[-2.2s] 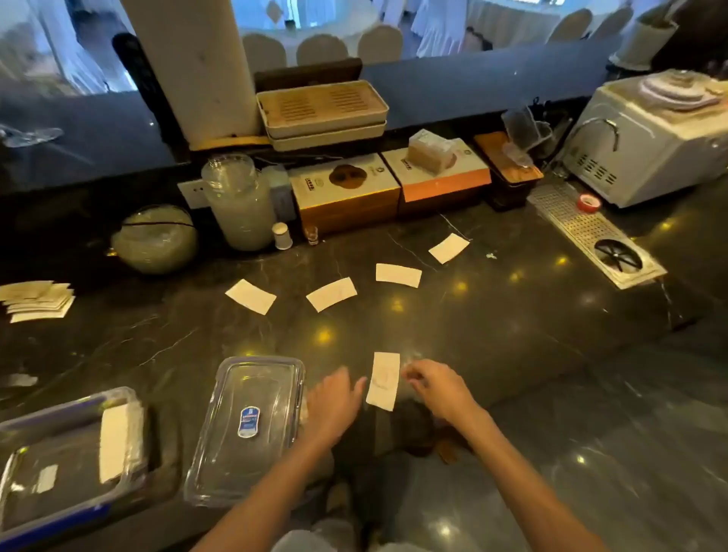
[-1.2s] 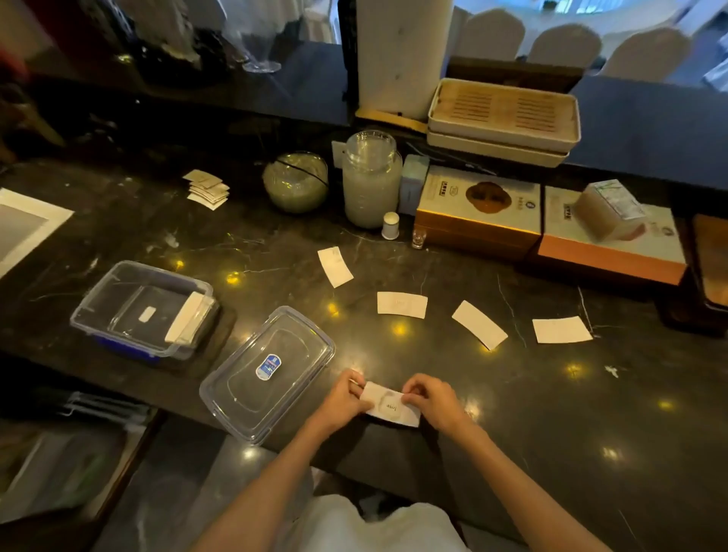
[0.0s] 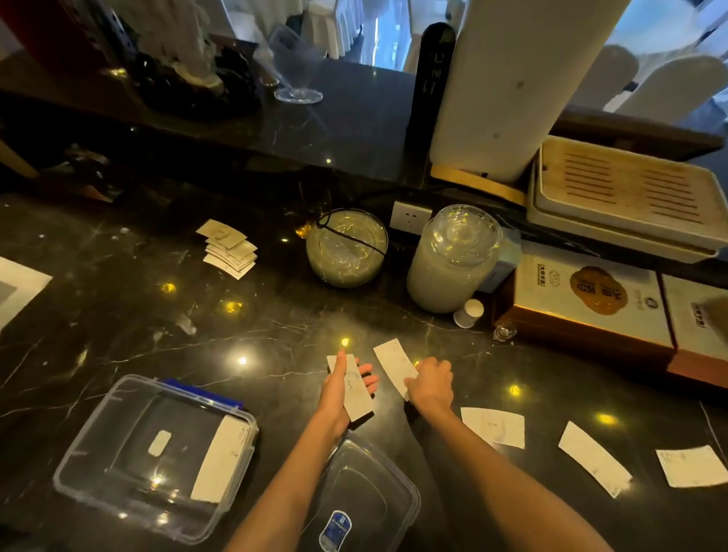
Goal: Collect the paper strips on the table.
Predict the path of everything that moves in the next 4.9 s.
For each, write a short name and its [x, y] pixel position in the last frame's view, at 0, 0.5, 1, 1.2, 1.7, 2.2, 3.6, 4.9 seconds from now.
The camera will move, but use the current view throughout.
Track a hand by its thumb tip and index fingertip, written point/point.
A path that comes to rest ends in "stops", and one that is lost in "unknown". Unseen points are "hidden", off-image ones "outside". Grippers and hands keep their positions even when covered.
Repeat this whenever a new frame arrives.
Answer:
white paper strip: [353, 387] [405, 408] hidden hidden hidden hidden hidden hidden
white paper strip: [396, 365] [433, 389] [457, 419] [437, 417] [448, 429] hidden hidden hidden
white paper strip: [494, 427] [494, 427] [491, 427] [478, 422] [510, 448] [537, 491] hidden hidden
white paper strip: [595, 459] [595, 459] [595, 459] [595, 459] [595, 459] hidden [592, 491] hidden
white paper strip: [692, 467] [692, 467] [692, 467] [692, 467] [692, 467] [692, 467] [692, 467] [653, 491]
left hand: [347, 352]/[365, 366] [403, 365]/[429, 379] [461, 392]/[471, 397] [441, 392]/[453, 396] [470, 406]/[467, 420] [582, 453]/[604, 494] [617, 449]/[627, 488] [604, 461]/[591, 474]
right hand: [408, 377]/[423, 367] [450, 406]/[448, 406] [513, 421]/[505, 419] [500, 425]/[499, 405] [536, 443]/[536, 434] [576, 476]/[565, 408] [649, 484]/[637, 469] [686, 527]/[687, 521]

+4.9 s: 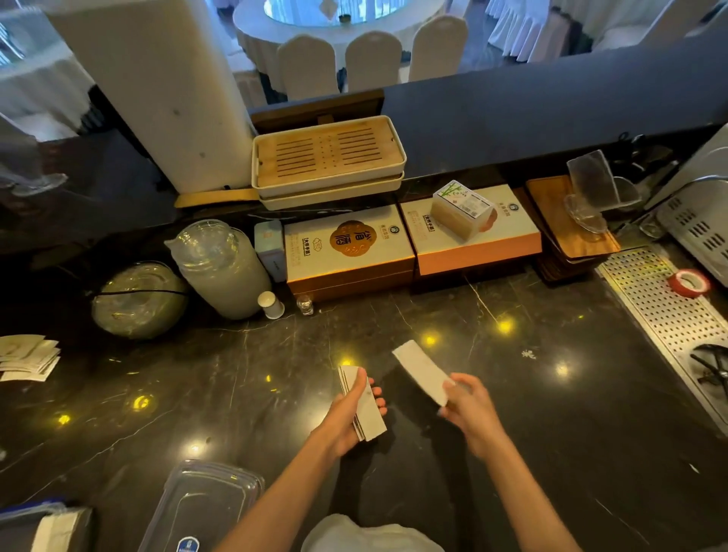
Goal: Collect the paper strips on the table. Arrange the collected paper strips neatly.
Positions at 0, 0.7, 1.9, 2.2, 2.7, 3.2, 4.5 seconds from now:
white paper strip: [424, 372] [375, 461] outside outside outside outside hidden
left hand: [366, 371]/[379, 384] [375, 433]/[385, 429] outside outside outside outside [32, 361]/[53, 336]
right hand: [445, 386]/[448, 382] [391, 481]/[397, 477] outside/[263, 532] outside outside outside [6, 380]/[7, 376]

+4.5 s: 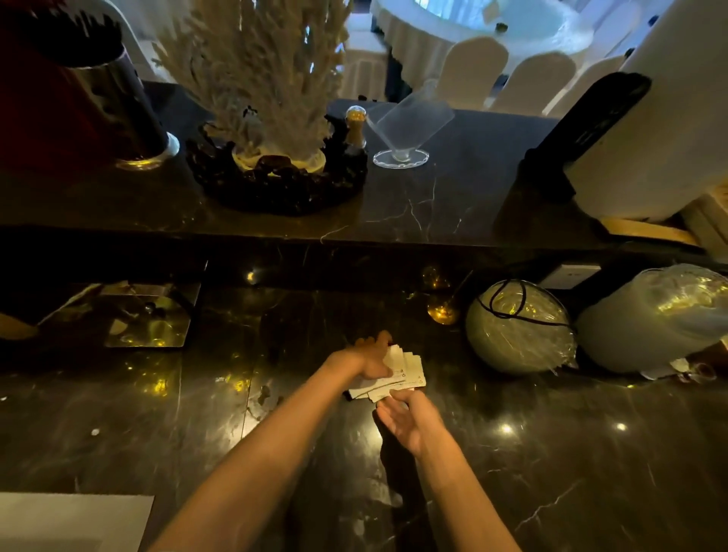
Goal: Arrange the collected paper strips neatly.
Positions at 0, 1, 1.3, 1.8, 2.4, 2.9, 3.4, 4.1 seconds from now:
stack of paper strips: [389, 374] [416, 428] [413, 449] [416, 442] [411, 431] [407, 429] [410, 427] [407, 414]
left hand: [389, 375]/[386, 342] [419, 451]/[413, 407] [409, 470]/[411, 411] [412, 460]/[422, 423] [422, 448]/[415, 416] [400, 444]/[390, 408] [390, 446]/[401, 405] [383, 402]/[394, 396]
right hand: [388, 399]/[382, 393] [415, 457]/[426, 411] [413, 475]/[425, 416] [417, 460]/[424, 409] [410, 449]/[413, 410] [426, 439]/[426, 411] [424, 445]/[421, 408] [431, 398]/[422, 388]

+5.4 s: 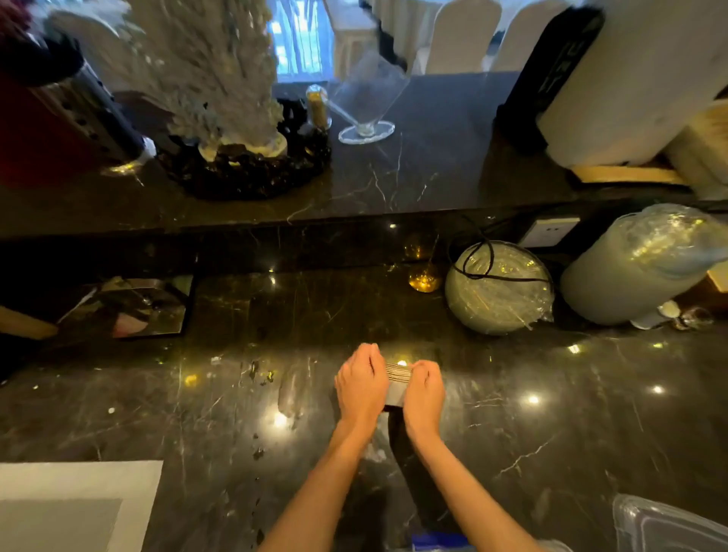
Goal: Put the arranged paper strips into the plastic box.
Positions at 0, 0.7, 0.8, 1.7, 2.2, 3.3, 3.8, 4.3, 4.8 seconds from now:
stack of paper strips: [396, 385] outside outside outside outside outside outside outside outside
left hand: [370, 351]/[379, 365] outside outside outside outside outside outside outside outside
right hand: [421, 369]/[409, 370] outside outside outside outside outside outside outside outside

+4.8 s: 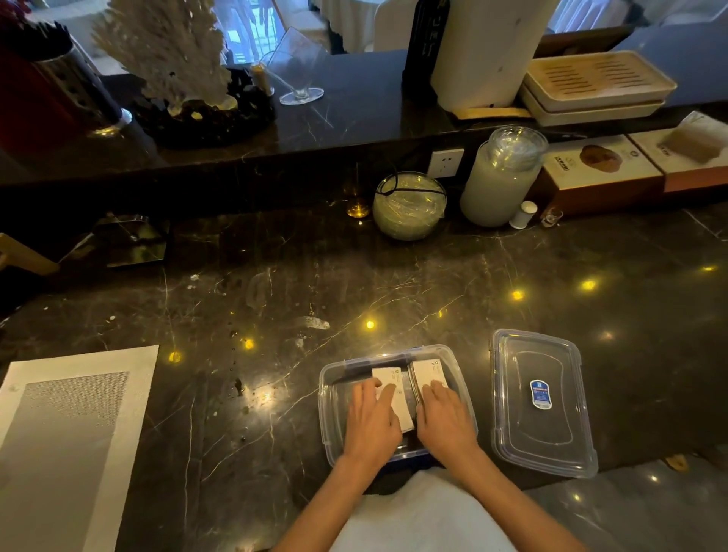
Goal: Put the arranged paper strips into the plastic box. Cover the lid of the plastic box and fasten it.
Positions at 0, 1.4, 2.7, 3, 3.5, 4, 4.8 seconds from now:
clear plastic lid with blue label: [543, 401] [551, 401] [391, 380] [400, 399] [398, 403] [398, 405] [378, 382]
clear plastic box with blue latches: [397, 407] [397, 407] [397, 407] [397, 407] [397, 407] [393, 409] [374, 386]
left hand: [389, 411]/[394, 385] [529, 339]/[524, 328] [322, 391]/[309, 387] [334, 417]/[325, 412] [329, 417]/[320, 410] [357, 375]/[343, 336] [352, 381]/[325, 376]
right hand: [420, 399]/[420, 389] [569, 463]/[572, 490] [449, 365]/[450, 354] [462, 385]/[464, 372] [459, 392]/[463, 378] [457, 406]/[484, 384] [420, 370]/[442, 375]

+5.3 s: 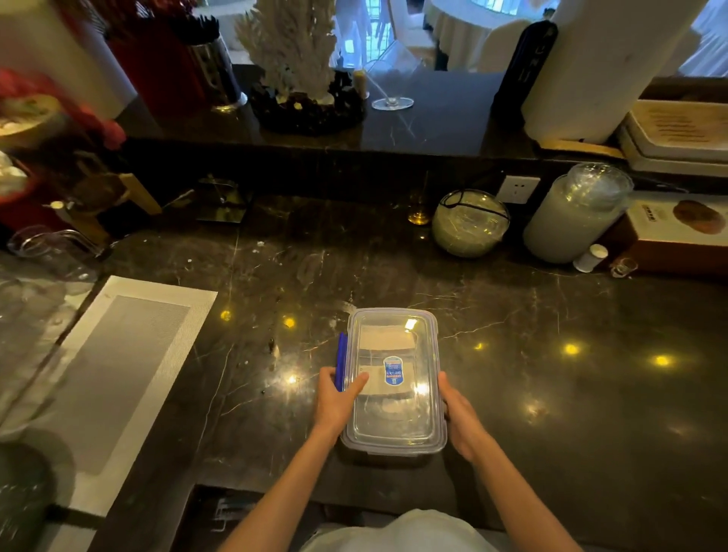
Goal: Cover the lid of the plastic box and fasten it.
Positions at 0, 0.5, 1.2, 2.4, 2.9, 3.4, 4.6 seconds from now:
clear plastic lid with blue label: [392, 377] [394, 377] [392, 376] [403, 368] [390, 368] [381, 331] [348, 206]
clear plastic box with blue latches: [392, 384] [394, 383] [391, 382] [402, 376] [391, 377] [385, 346] [354, 226]
left hand: [365, 375]/[344, 372] [359, 372]/[354, 358] [362, 372]/[353, 358] [342, 363]/[338, 357] [342, 393]/[338, 355] [352, 372]/[352, 341] [328, 235]/[326, 212]
right hand: [438, 374]/[417, 379] [438, 375]/[421, 376] [435, 383]/[439, 367] [463, 359]/[460, 353] [440, 374]/[454, 351] [403, 373]/[413, 339] [363, 233]/[372, 214]

